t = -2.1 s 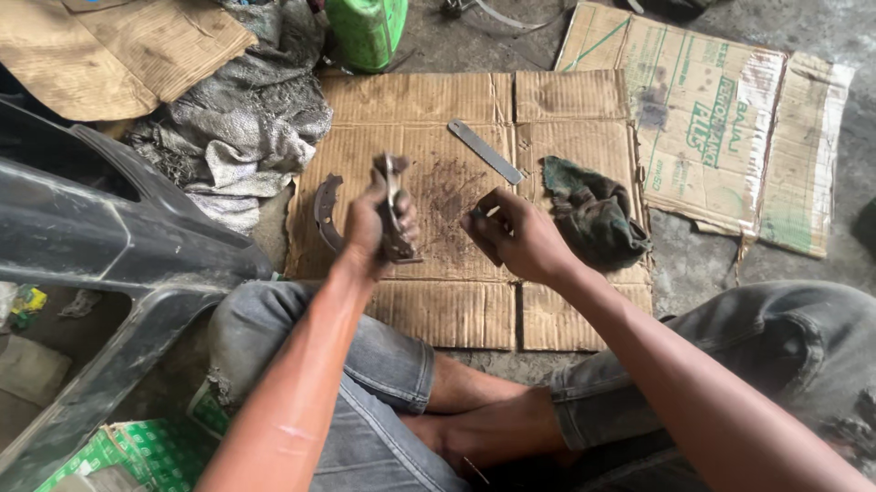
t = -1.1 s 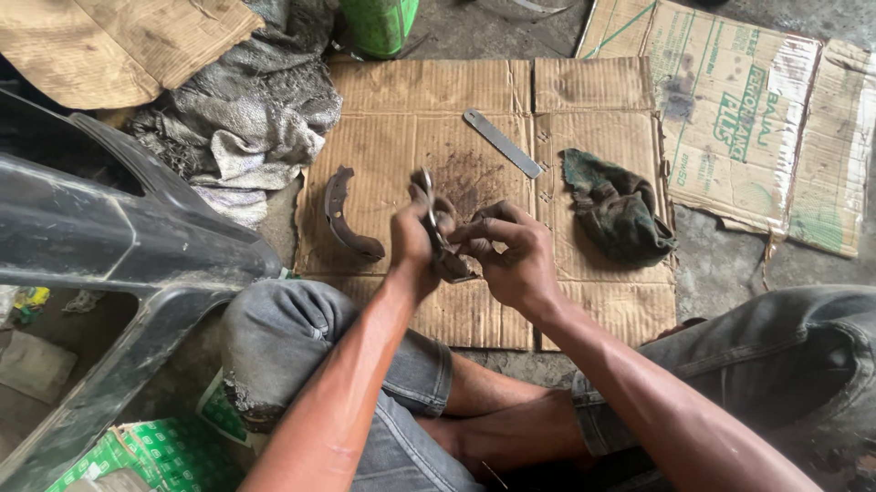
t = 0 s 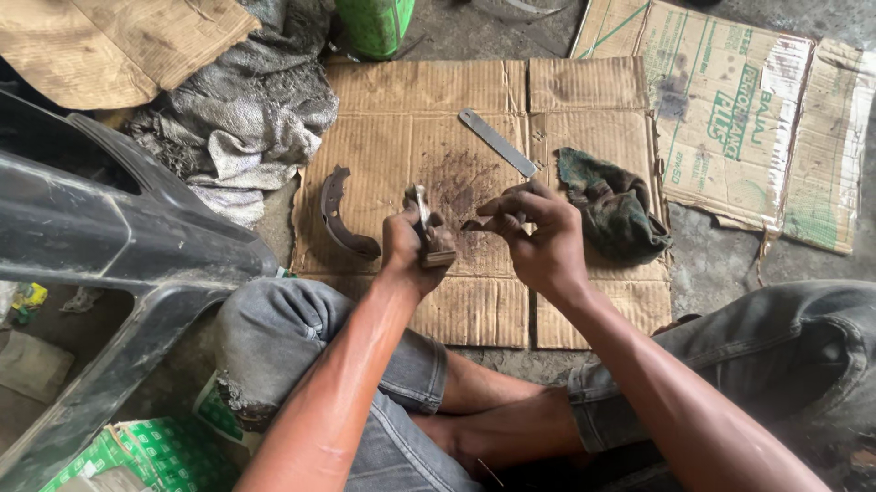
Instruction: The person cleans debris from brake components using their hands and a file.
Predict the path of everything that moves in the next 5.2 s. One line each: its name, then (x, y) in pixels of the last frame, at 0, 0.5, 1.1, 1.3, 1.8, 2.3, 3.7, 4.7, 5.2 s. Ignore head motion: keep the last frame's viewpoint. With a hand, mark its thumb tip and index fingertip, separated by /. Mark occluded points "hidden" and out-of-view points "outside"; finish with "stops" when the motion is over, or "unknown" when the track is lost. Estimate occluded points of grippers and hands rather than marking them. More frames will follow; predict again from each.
curved metal brake shoe: (428, 230) (426, 230) (463, 232) (483, 223) (481, 204) (492, 201) (495, 196) (505, 202) (509, 202)
small dark piece of sandpaper: (471, 225) (465, 235) (481, 201) (506, 183) (519, 193) (508, 189) (516, 185) (524, 186) (528, 179)
left hand: (419, 214)/(431, 214) (414, 205)/(427, 212) (446, 189)/(475, 220) (514, 248)/(496, 209) (467, 219)/(471, 212) (487, 191)/(491, 192) (499, 194)/(490, 202) (500, 197)/(494, 213) (501, 192)/(497, 211)
right hand: (496, 224)/(486, 215) (507, 226)/(478, 217) (482, 208)/(485, 199) (510, 182)/(511, 178) (527, 168)/(530, 185) (514, 169)/(518, 179) (520, 166)/(525, 182) (525, 173)/(530, 188) (537, 161)/(542, 175)

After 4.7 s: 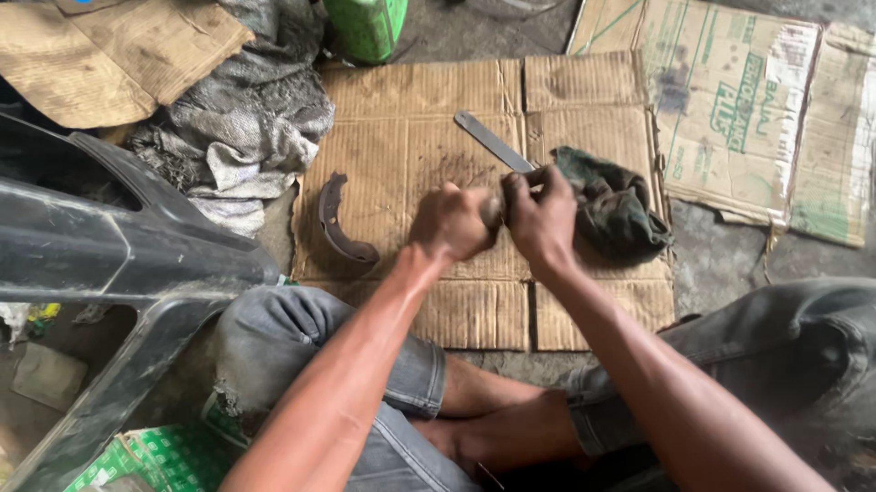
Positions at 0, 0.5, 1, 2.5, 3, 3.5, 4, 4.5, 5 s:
curved metal brake shoe: (490, 208) (495, 208) (499, 197) (502, 195) (491, 183) (491, 194) (498, 189) (486, 185) (502, 195)
small dark piece of sandpaper: (508, 191) (511, 184) (515, 199) (519, 187) (507, 188) (509, 198) (514, 183) (527, 193) (516, 189)
left hand: (485, 203)/(480, 219) (486, 197)/(483, 216) (477, 202)/(481, 214) (491, 191)/(492, 204) (495, 187)/(483, 203) (493, 189)/(478, 207) (496, 187)/(485, 205) (472, 191)/(474, 201) (491, 194)/(490, 207)
right hand: (508, 179)/(514, 194) (519, 167)/(525, 180) (521, 181)/(531, 191) (520, 174)/(531, 187) (516, 175)/(520, 185) (517, 176)/(529, 185) (521, 172)/(530, 183) (529, 173)/(533, 182) (520, 178)/(531, 187)

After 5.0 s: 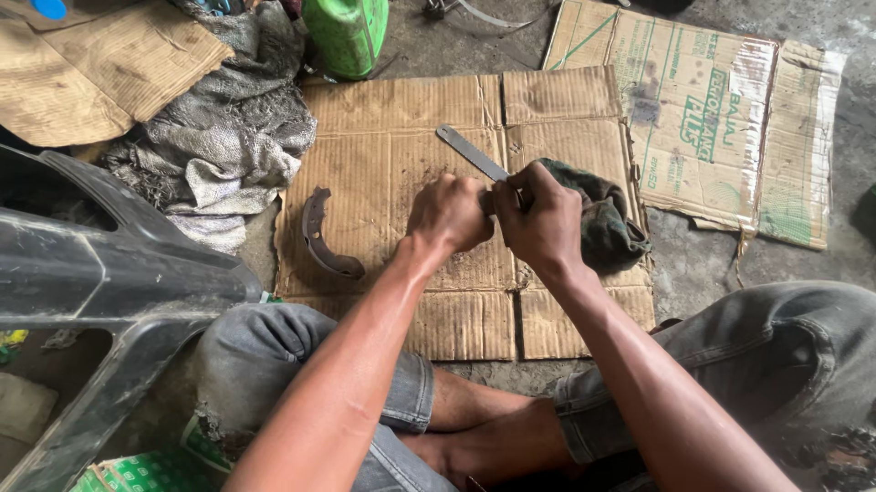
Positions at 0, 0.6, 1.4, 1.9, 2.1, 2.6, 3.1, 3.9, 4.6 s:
curved metal brake shoe: (486, 201) (492, 205) (496, 203) (497, 205) (489, 193) (486, 197) (494, 223) (487, 204) (488, 205)
small dark piece of sandpaper: (500, 195) (504, 199) (509, 189) (515, 191) (508, 201) (505, 188) (512, 199) (527, 214) (504, 217)
left hand: (475, 200)/(475, 213) (464, 199)/(475, 215) (466, 202)/(480, 207) (470, 194)/(480, 205) (475, 199)/(476, 211) (484, 198)/(476, 212) (476, 221)/(474, 232) (465, 212)/(475, 215) (489, 199)/(482, 215)
right hand: (503, 184)/(515, 192) (509, 187)/(519, 192) (513, 182)/(523, 192) (514, 174)/(527, 187) (511, 183)/(523, 197) (505, 181)/(516, 193) (510, 183)/(522, 194) (530, 191)/(539, 198) (504, 191)/(519, 201)

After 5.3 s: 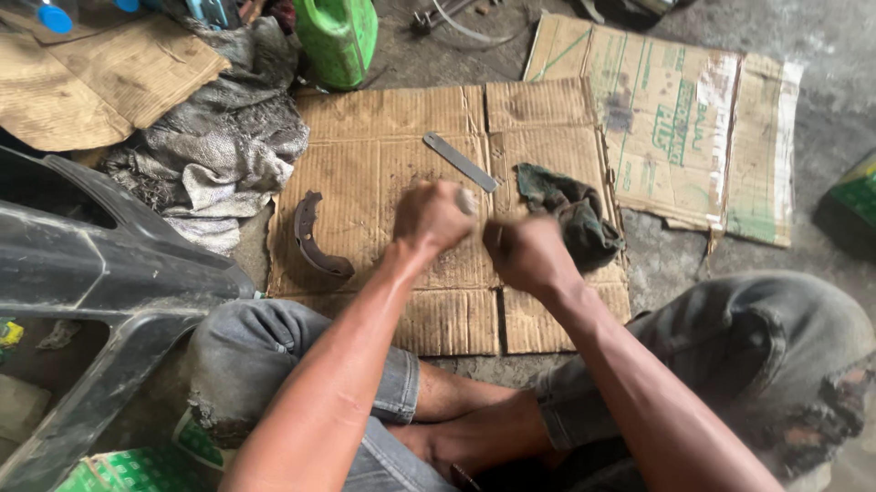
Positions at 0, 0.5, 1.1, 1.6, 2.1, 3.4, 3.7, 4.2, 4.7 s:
curved metal brake shoe: (465, 202) (460, 205) (452, 196) (472, 202) (432, 192) (369, 199) stops
curved metal brake shoe: (305, 241) (305, 241) (305, 241) (305, 241) (305, 241) (315, 214) (367, 218) (437, 239) (399, 223)
small dark piece of sandpaper: (494, 235) (462, 197) (516, 232) (506, 240) (499, 246) (484, 251) (488, 232) (481, 229) (474, 216)
left hand: (457, 209)/(454, 221) (462, 195)/(453, 217) (447, 204)/(448, 213) (462, 211)/(460, 222) (437, 193)/(440, 199) (309, 184)/(313, 174) (356, 205)/(351, 191) (433, 247)/(412, 208) (405, 206)/(391, 204)
right hand: (497, 219)/(500, 229) (470, 245)/(458, 187) (502, 223)/(491, 196) (502, 237)/(496, 242) (488, 235)/(492, 220) (474, 239)/(479, 227) (480, 231)/(485, 224) (483, 219)/(476, 215) (472, 218)/(478, 212)

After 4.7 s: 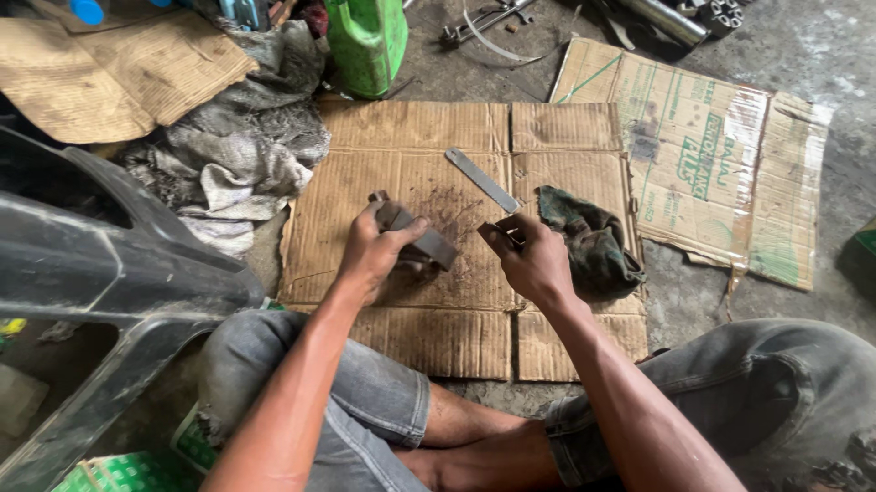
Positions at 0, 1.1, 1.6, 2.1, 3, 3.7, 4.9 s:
curved metal brake shoe: (418, 236) (448, 232) (440, 243) (437, 245) (435, 247) (449, 245) (454, 238)
small dark piece of sandpaper: (493, 234) (473, 224) (460, 239) (463, 241) (445, 239) (465, 237) (463, 249)
left hand: (425, 221)/(411, 217) (448, 248)/(444, 226) (456, 258)/(436, 243) (454, 262)/(436, 245) (448, 250)/(444, 236) (453, 254)/(453, 235) (465, 237)/(457, 228)
right hand: (492, 236)/(497, 230) (489, 243)/(476, 217) (457, 262)/(458, 231) (472, 249)/(461, 231) (445, 260)/(442, 227) (472, 250)/(454, 227) (484, 249)/(463, 232)

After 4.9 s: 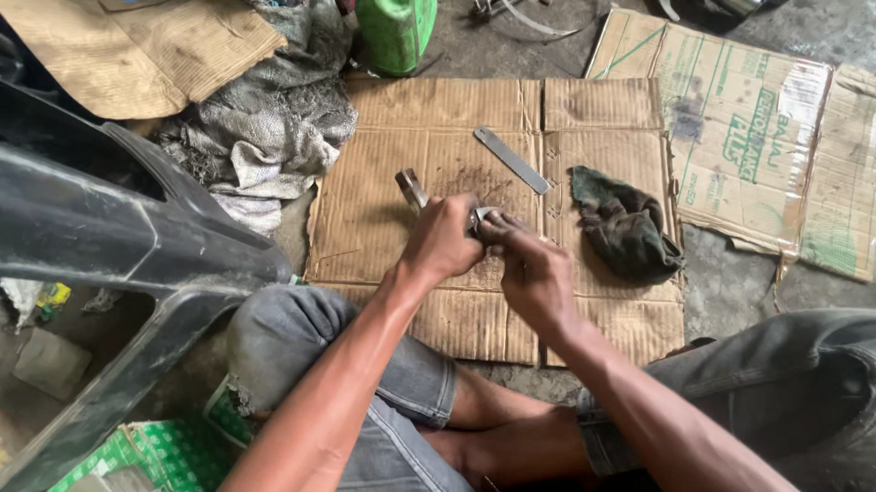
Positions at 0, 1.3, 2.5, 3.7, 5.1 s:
small dark piece of sandpaper: (489, 231) (507, 222) (487, 220) (504, 215) (497, 218)
right hand: (511, 232)/(490, 214) (520, 221)/(506, 206) (521, 229)/(504, 223) (518, 217)/(497, 208) (513, 220)/(493, 211)

